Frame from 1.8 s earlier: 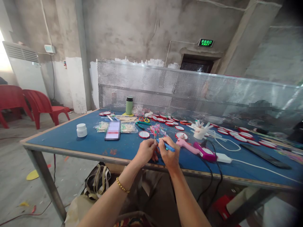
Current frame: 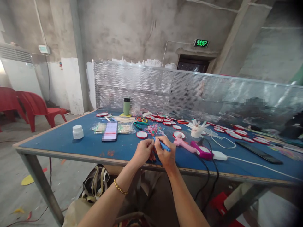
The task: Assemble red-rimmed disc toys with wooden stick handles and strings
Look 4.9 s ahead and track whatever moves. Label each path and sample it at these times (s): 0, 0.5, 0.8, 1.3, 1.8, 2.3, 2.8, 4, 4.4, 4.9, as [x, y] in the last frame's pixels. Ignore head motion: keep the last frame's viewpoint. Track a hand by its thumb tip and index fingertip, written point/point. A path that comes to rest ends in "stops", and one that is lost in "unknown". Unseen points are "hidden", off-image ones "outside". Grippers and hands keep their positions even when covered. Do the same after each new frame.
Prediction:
blue marker pen: [163, 146] [192, 141] [178, 135] hidden hidden hidden hidden hidden hidden [170, 140]
right hand: [158, 139]/[155, 141] [183, 133]/[180, 132] [177, 138]/[171, 132] [170, 137]/[168, 139] [169, 138]/[169, 140] [169, 137]/[169, 139] [169, 137]/[169, 141] [166, 138]/[166, 141] [167, 143]/[164, 140] [169, 133]/[166, 133]

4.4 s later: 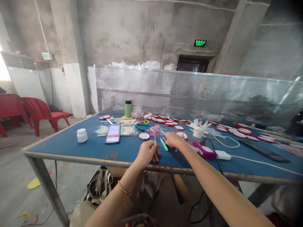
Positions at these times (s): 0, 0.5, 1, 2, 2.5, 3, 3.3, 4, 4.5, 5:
pink marker pen: [166, 140] [172, 142] [191, 138] [171, 139] [167, 144] [171, 146] [170, 145] [168, 146] stops
right hand: [170, 144]/[167, 141] [172, 134]/[169, 134] [181, 132]/[184, 133] [162, 134]/[160, 134] [160, 138]/[158, 138] [161, 138]/[159, 139] [161, 138]/[160, 141] [160, 140]/[159, 143] stops

